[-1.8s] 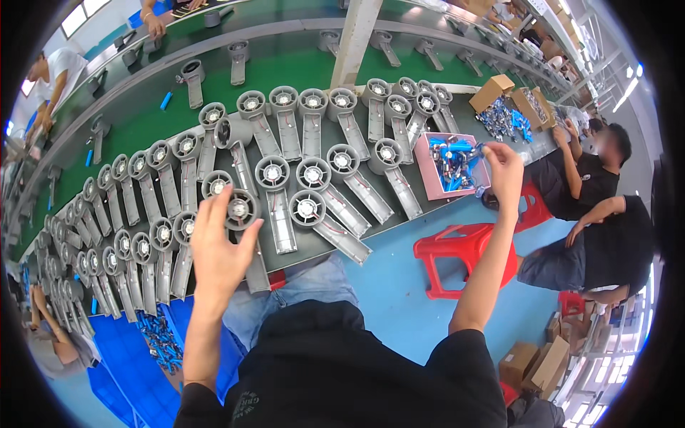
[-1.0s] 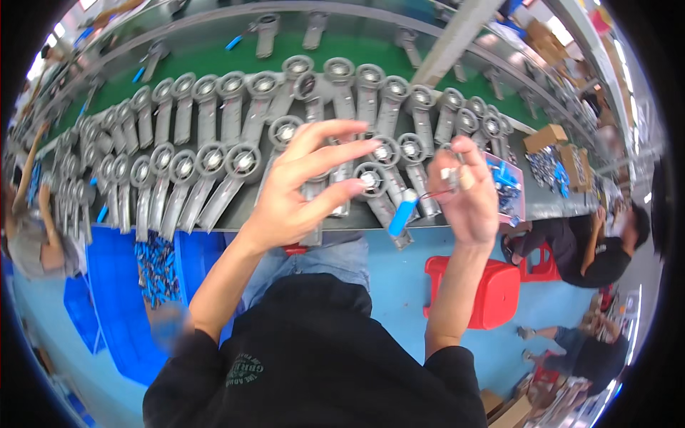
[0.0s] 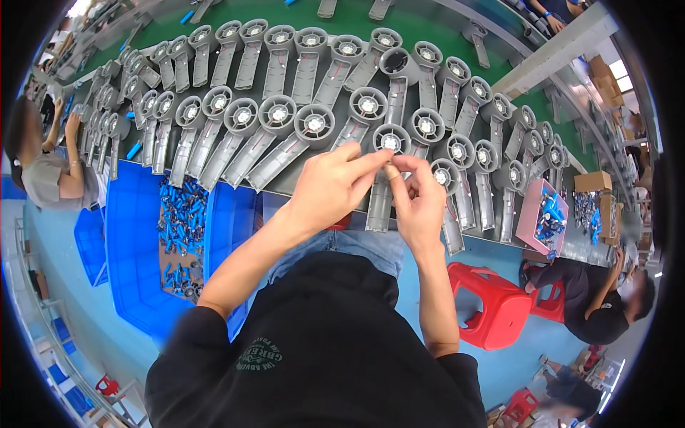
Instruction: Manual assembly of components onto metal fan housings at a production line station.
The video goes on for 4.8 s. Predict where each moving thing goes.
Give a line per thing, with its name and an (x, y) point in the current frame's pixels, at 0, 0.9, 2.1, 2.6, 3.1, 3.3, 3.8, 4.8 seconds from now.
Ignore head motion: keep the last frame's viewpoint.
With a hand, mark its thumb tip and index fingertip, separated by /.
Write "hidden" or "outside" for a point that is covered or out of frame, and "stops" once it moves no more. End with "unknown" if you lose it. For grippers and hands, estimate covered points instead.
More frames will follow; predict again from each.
grey fan housing: (385, 171) (382, 174) (383, 175) (381, 176) (381, 176) (380, 177) (385, 172) (346, 2)
blue battery with circuit board: (364, 171) (356, 174) (361, 182) (361, 185) (359, 185) (359, 186) (347, 181) (190, 12)
left hand: (372, 172)/(385, 156) (354, 177)/(362, 159) (356, 181)/(366, 165) (357, 182)/(369, 164) (356, 181)/(369, 164) (355, 183)/(370, 168) (364, 181)/(374, 165) (291, 0)/outside
right hand: (391, 171)/(397, 165) (379, 175)/(384, 166) (376, 174)/(381, 169) (376, 178)/(383, 169) (377, 177)/(382, 171) (378, 178)/(383, 173) (385, 224)/(391, 228) (359, 15)/(380, 30)

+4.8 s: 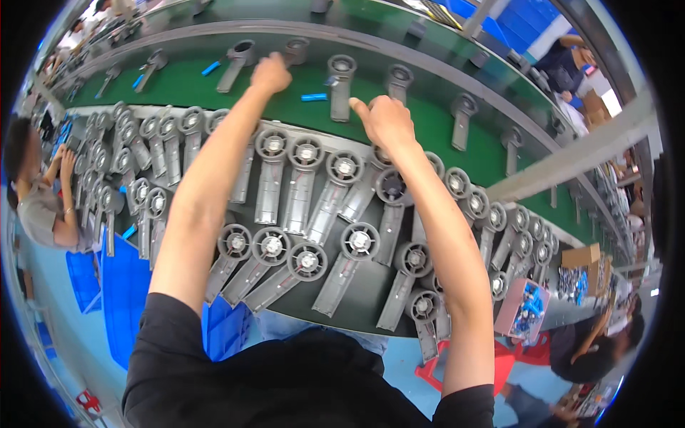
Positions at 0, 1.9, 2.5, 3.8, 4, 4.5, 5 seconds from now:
grey fan housing: (292, 53) (361, 306) (360, 294) (361, 302) stops
blue battery with circuit board: hidden (336, 340) (339, 304) (342, 320) stops
left hand: (283, 68)/(273, 58) (340, 327)/(344, 308) (335, 296)/(343, 285) (339, 302)/(344, 286) (340, 302)/(346, 289) stops
right hand: (354, 104)/(375, 119) (370, 320)/(366, 304) (357, 294)/(361, 286) (358, 295)/(363, 292) stops

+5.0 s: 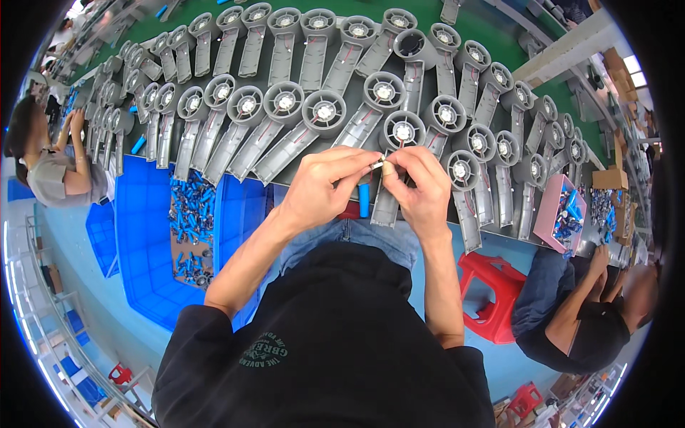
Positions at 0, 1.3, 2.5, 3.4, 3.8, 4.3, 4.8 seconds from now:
grey fan housing: (395, 163) outside stops
grey fan housing: hidden hidden (395, 163) (399, 168) (404, 179) stops
blue battery with circuit board: (366, 188) outside stops
blue battery with circuit board: hidden hidden (579, 200) (585, 190) (522, 168) (468, 119) (437, 123)
blue battery with circuit board: hidden hidden hidden (568, 206) (500, 196) (443, 165) (444, 191)
left hand: (363, 169)/(375, 156) outside (394, 156)/(400, 122) (393, 152)/(397, 123) (515, 186)/(535, 145) (484, 100)/(484, 76) (442, 106)/(448, 81)
right hand: (387, 165)/(393, 160) (392, 4)/(411, 15) (592, 199)/(593, 194) (603, 205)/(606, 194) (552, 177)/(554, 159) (439, 160)/(462, 136) (443, 181)/(440, 149)

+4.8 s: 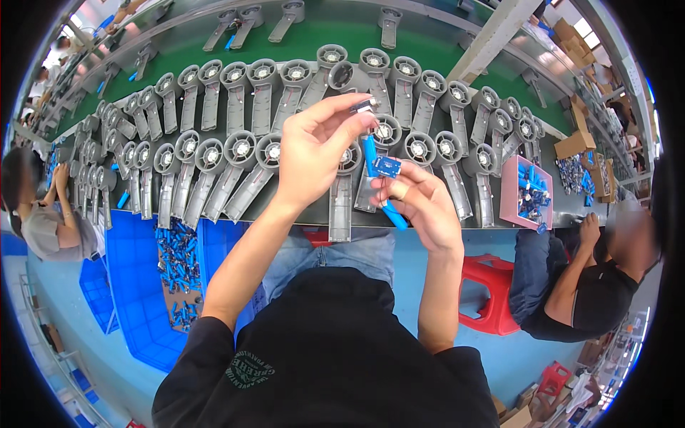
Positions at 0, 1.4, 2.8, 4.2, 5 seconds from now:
grey fan housing: (342, 187) (342, 187) (338, 188) (337, 185) (256, 19)
blue battery with circuit board: (368, 139) (305, 215) (324, 213) (321, 214) (232, 41)
blue battery with circuit board: (392, 198) (433, 176) (430, 182) stops
left hand: (368, 124)/(371, 101) (310, 185)/(319, 174) (325, 198)/(326, 178) (320, 195)/(328, 176) (244, 21)/(249, 23)
right hand: (389, 189)/(384, 162) (444, 168)/(446, 159) (343, 192)/(344, 184) (351, 205)/(358, 201) (268, 32)/(284, 42)

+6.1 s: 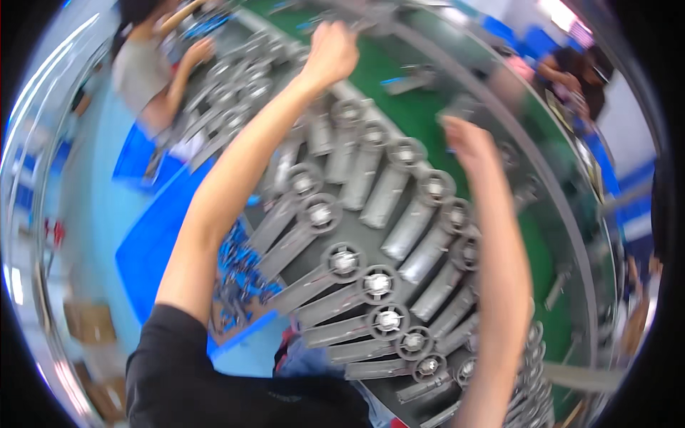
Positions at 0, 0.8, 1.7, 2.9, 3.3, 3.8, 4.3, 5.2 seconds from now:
grey fan housing: (359, 24) (208, 274) hidden hidden hidden hidden hidden hidden
grey fan housing: (458, 112) (475, 427) (434, 414) (433, 412) stops
blue battery with circuit board: hidden hidden outside outside outside outside (414, 407) (412, 399)
left hand: (342, 42)/(334, 38) (210, 284)/(202, 287) (416, 407)/(433, 408) (422, 408)/(433, 408) outside (422, 424)/(444, 418) (411, 405)/(422, 404) (413, 397)/(429, 383)
right hand: (442, 117)/(440, 121) outside outside outside outside (456, 426)/(456, 416) (425, 415)/(434, 410) (422, 397)/(429, 398)

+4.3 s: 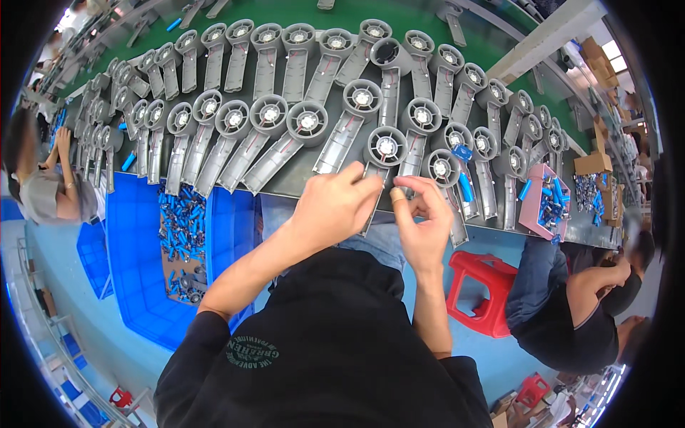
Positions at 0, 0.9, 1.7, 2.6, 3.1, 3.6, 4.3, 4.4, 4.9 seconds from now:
grey fan housing: (378, 173) (377, 177) (376, 178) (374, 181) (377, 180) outside outside stops
grey fan housing: hidden hidden hidden hidden hidden (173, 6) (170, 9) (179, 2) (310, 83)
blue battery with circuit board: (364, 187) (349, 179) (355, 195) (351, 202) (349, 190) outside outside stops
left hand: (369, 193)/(375, 182) (351, 178)/(355, 155) (356, 191)/(366, 164) (347, 191)/(364, 166) (364, 187)/(375, 164) outside (177, 23)/(172, 22) (180, 18)/(176, 17) (260, 152)/(275, 112)
right hand: (396, 194)/(398, 180) (371, 177)/(376, 170) (373, 181)/(375, 175) (369, 183)/(375, 174) (389, 227)/(393, 229) (357, 5)/(367, 16) (371, 17)/(383, 21) (405, 29)/(413, 33) (514, 185)/(515, 184)

